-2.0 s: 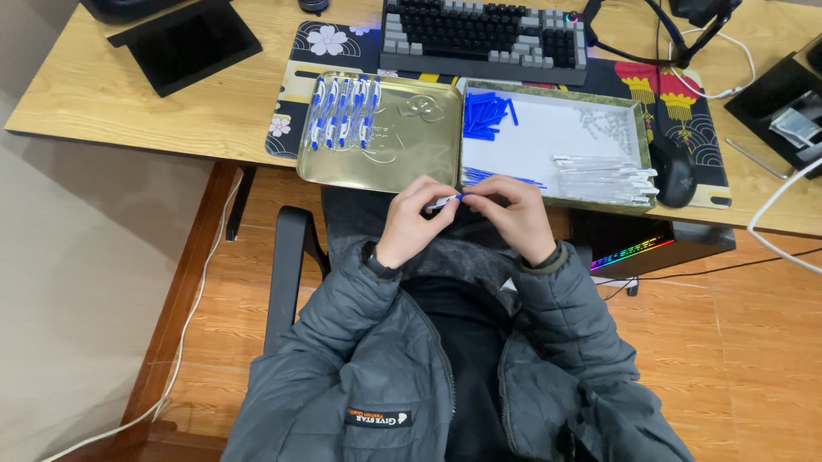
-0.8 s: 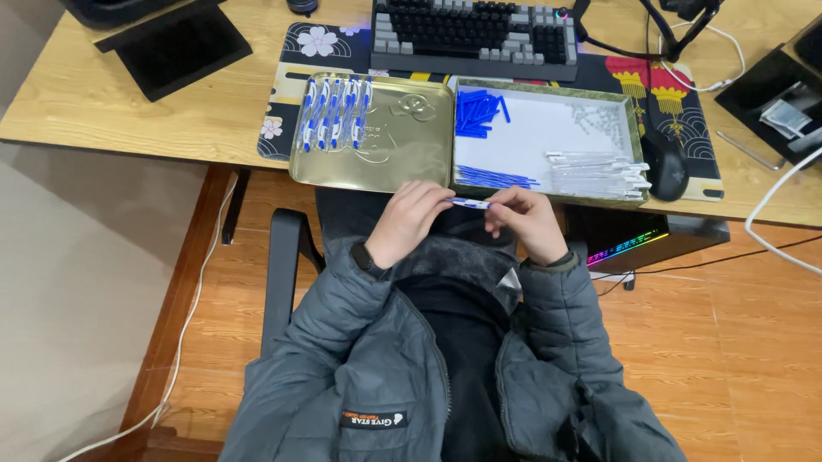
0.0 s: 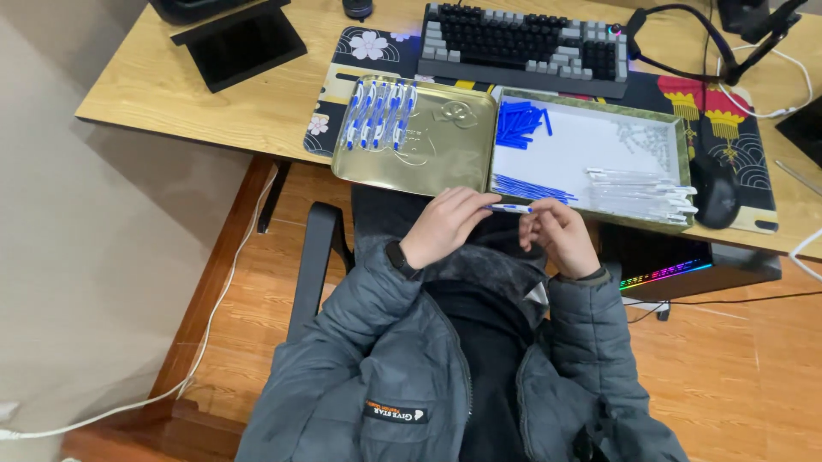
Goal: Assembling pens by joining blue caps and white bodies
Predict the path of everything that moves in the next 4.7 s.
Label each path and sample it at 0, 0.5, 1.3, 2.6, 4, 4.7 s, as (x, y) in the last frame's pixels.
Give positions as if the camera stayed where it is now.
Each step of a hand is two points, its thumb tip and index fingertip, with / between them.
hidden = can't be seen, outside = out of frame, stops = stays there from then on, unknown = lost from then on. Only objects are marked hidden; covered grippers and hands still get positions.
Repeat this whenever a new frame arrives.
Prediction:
blue and white pen: (505, 208) (504, 211) (506, 217) (507, 218) (438, 159) (463, 142)
left hand: (490, 210)/(498, 199) (490, 211)/(497, 205) (493, 216)/(501, 211) (493, 216)/(502, 210) (433, 165)/(434, 154) (444, 157)/(446, 152)
right hand: (542, 213)/(528, 208) (543, 209)/(517, 203) (533, 214)/(515, 211) (537, 212)/(513, 208) (539, 212)/(520, 214) (526, 214)/(507, 218)

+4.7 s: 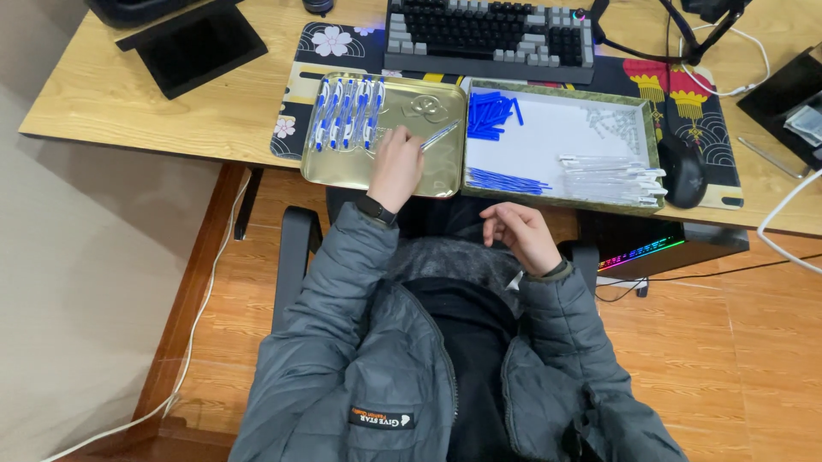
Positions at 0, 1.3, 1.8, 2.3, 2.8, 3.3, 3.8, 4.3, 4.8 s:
blue and white pen: (434, 139) (379, 106) (385, 117) stops
clear and white pen body: hidden hidden hidden hidden (600, 165) (542, 184) (464, 166) (449, 183) (449, 196)
left hand: (417, 155)/(419, 150) (383, 127)/(381, 132) (400, 144)/(397, 141) (434, 182)/(440, 177) (437, 187)/(444, 180) (467, 206)/(473, 192) (450, 197)/(450, 178) (439, 188)/(437, 179) (455, 204)/(451, 193)
right hand: (502, 208)/(484, 213) (496, 210)/(478, 215) (514, 222)/(499, 220) (597, 173)/(600, 158) (603, 171)/(603, 165) (545, 189)/(543, 172) (558, 132)/(550, 122) (618, 119)/(634, 127) (606, 140)/(611, 141)

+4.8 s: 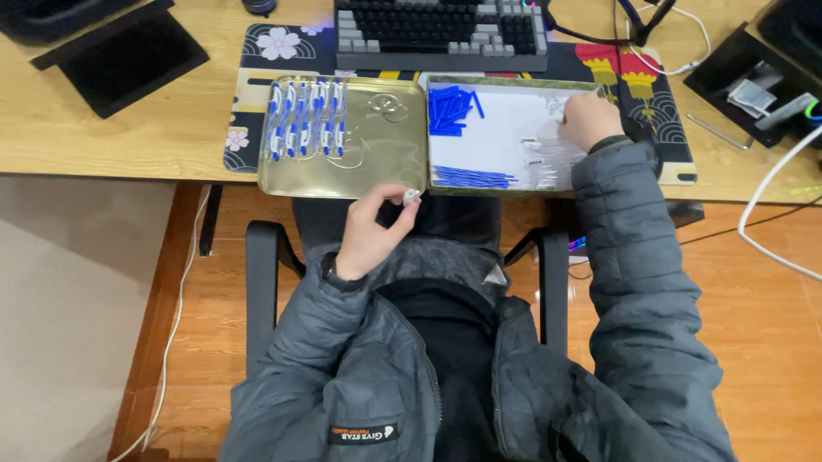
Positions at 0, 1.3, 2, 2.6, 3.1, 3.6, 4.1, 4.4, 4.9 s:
clear and white pen body: (410, 196) (431, 211) (429, 211) (431, 210) (429, 208) (404, 192) (395, 202) (400, 205) (406, 200)
thin blue ink refill: hidden hidden hidden hidden (456, 172) (435, 180) (420, 201) (420, 202) (439, 192)
left hand: (417, 204)/(412, 193) (428, 217)/(444, 200) (431, 217)/(441, 202) (432, 216)/(442, 202) (429, 214)/(440, 199) (413, 197)/(416, 183) (409, 201)/(411, 196) (418, 208)/(413, 202) (418, 202)/(426, 188)
right hand: (562, 123)/(567, 124) (455, 206)/(452, 199) (446, 208)/(446, 200) (456, 173)/(455, 165) (454, 166)/(455, 161) (438, 189)/(425, 172) (427, 206)/(418, 202) (420, 207)/(420, 210) (480, 161)/(452, 162)

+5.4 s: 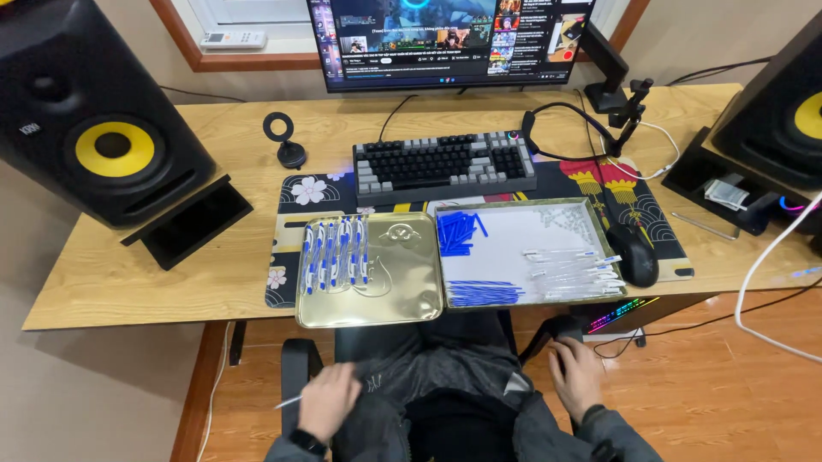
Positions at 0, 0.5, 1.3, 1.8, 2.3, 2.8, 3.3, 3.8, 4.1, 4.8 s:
clear and white pen body: (295, 399) (282, 416) (261, 442) (327, 388) (364, 363) (411, 331) (401, 348) (443, 331) (458, 347) (451, 347)
blue pen cap: hidden hidden hidden hidden hidden hidden hidden (497, 320) (484, 340) (480, 336)
left hand: (353, 381)/(353, 377) (305, 403)/(311, 392) (310, 403)/(314, 392) (378, 369)/(382, 359) (495, 366)/(496, 366) (402, 305)/(404, 280) (385, 307)/(387, 283) (455, 327)/(463, 322) (474, 344)/(477, 336) (468, 342)/(472, 335)
right hand: (549, 360)/(547, 349) (576, 405)/(563, 373) (556, 406)/(564, 376) (689, 285)/(692, 274) (641, 243)/(657, 230) (526, 241)/(518, 233) (506, 232)/(507, 232) (490, 324)/(483, 314) (482, 343)/(479, 335) (475, 341)/(471, 328)

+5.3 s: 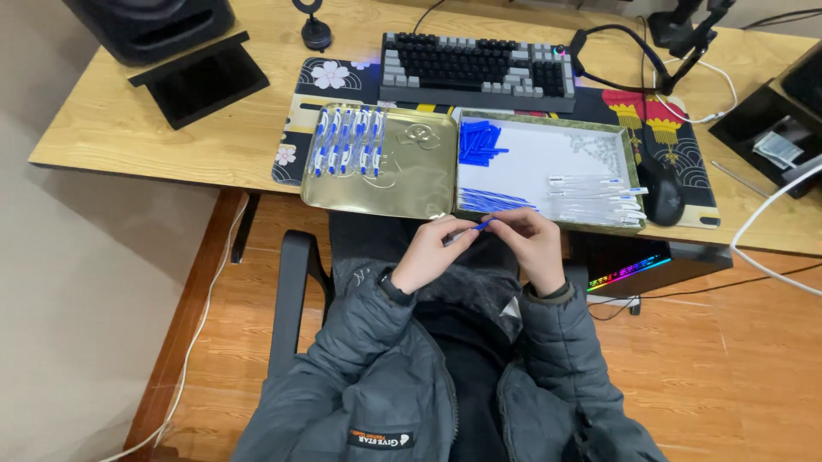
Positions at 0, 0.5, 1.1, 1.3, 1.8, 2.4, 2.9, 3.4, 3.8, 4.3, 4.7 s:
clear and white pen body: (459, 235) (463, 236) (464, 233) (466, 232) (474, 226) (474, 230) (468, 217) (480, 229) (476, 232) (476, 233) (482, 222)
left hand: (473, 232)/(478, 227) (475, 241)/(482, 213) (470, 234)/(478, 219) (472, 237)/(477, 212) (468, 232)/(473, 221) (465, 233)/(474, 223) (464, 226)/(471, 210) (466, 233)/(473, 223) stops
right hand: (489, 222)/(492, 210) (491, 224)/(494, 217) (479, 231)/(481, 227) (485, 229)/(485, 224) (494, 220)/(476, 215) (497, 225)/(482, 221) (512, 210)/(490, 200) (505, 218)/(481, 217) (498, 225)/(481, 225) (498, 224)/(482, 227) (518, 212)/(491, 206)

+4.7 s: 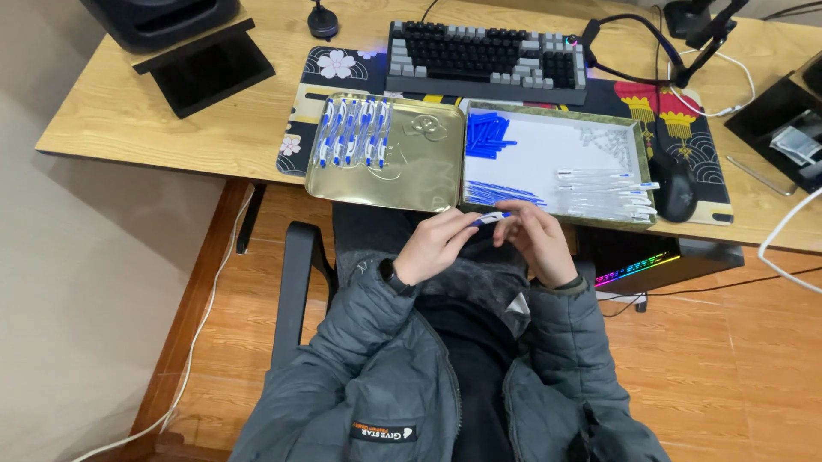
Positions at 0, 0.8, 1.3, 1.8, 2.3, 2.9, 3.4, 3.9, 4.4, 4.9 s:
clear and white pen body: (489, 218) (416, 130) (392, 115) (392, 125) stops
clear and white pen body: hidden hidden hidden hidden hidden hidden hidden hidden (595, 177) (589, 150)
left hand: (474, 228)/(482, 218) (409, 138)/(411, 139) (396, 129)/(393, 130) (458, 214)/(459, 173) (461, 207)/(461, 168) (460, 209)/(463, 172) (464, 222)/(470, 198) (474, 240)/(485, 238) (516, 225)/(514, 230) (541, 193)/(531, 197)
right hand: (526, 208)/(498, 202) (514, 212)/(497, 209) (511, 213)/(494, 210) (516, 213)/(521, 202) (510, 211)/(515, 208) (515, 212)/(519, 210) (591, 176)/(591, 167) (604, 182)/(604, 175) (609, 180)/(607, 177) (602, 162)/(607, 158)

